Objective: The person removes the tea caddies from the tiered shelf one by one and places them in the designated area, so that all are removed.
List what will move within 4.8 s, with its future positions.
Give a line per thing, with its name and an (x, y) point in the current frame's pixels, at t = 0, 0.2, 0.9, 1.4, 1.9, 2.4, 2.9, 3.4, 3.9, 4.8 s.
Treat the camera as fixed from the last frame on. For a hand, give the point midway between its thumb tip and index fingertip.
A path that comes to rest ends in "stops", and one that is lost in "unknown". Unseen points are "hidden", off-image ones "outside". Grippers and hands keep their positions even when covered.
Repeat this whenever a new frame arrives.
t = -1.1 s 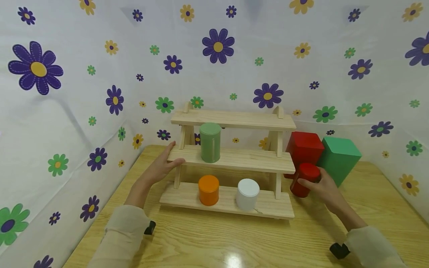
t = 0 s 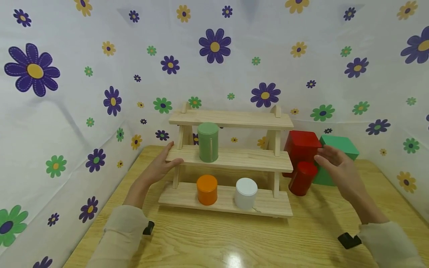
right hand: (318, 150) (320, 146) (314, 141) (299, 140) (280, 136) (261, 135) (238, 134) (219, 133) (207, 133) (207, 133)

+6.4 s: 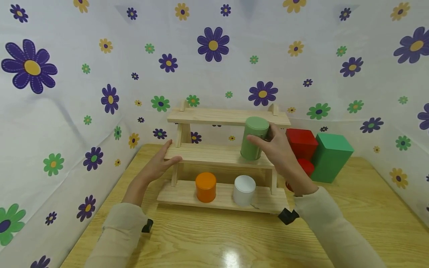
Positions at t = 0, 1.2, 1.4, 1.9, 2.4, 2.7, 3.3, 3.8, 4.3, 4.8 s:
light green cylindrical tea caddy: (254, 138) (288, 140) (292, 141) (306, 144) (324, 148) (333, 149) (346, 153) (348, 154) (354, 158) (344, 170)
right hand: (253, 130) (287, 130) (291, 131) (306, 134) (322, 138) (332, 139) (344, 141) (348, 143) (355, 148) (341, 161)

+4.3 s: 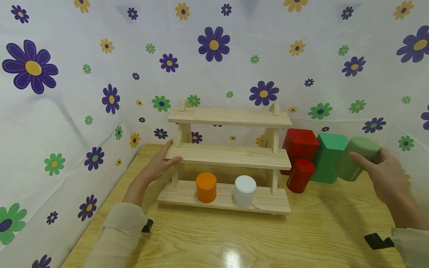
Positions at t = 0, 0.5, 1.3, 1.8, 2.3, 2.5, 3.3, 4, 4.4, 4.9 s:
light green cylindrical tea caddy: (355, 159) (345, 170) (336, 181) stops
right hand: (356, 148) (343, 161) (333, 174) (334, 175) (342, 168) (347, 164) (345, 167) (328, 174) (308, 173) (287, 175)

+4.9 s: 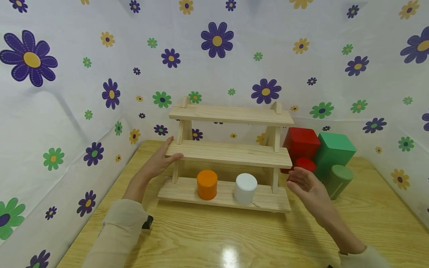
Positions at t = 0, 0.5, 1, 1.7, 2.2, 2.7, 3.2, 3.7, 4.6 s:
white round tea caddy: (245, 189) (245, 189) (245, 189) (244, 189) (246, 189) (254, 190) (261, 189) (271, 189) (300, 186)
right hand: (288, 174) (267, 177) (250, 180) (242, 183) (244, 182) (252, 182) (260, 182) (268, 181) (298, 178)

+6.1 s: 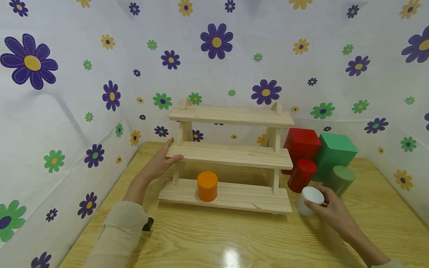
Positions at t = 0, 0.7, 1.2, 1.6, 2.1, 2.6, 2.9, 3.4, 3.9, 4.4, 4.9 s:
right hand: (308, 191) (308, 188) (313, 182) (313, 178) (304, 178) (287, 177) (276, 179) (262, 180) (247, 180) (234, 180) (220, 182)

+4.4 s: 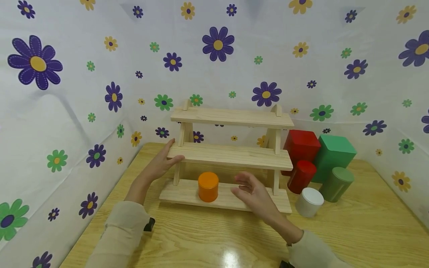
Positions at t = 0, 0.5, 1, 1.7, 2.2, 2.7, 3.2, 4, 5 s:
orange round tea caddy: (208, 187) (208, 187) (208, 187) (211, 187) (220, 186) (238, 184) (259, 183) (296, 182) (339, 184)
right hand: (234, 180) (221, 183) (210, 183) (209, 181) (219, 180) (236, 179) (257, 177) (294, 175) (337, 178)

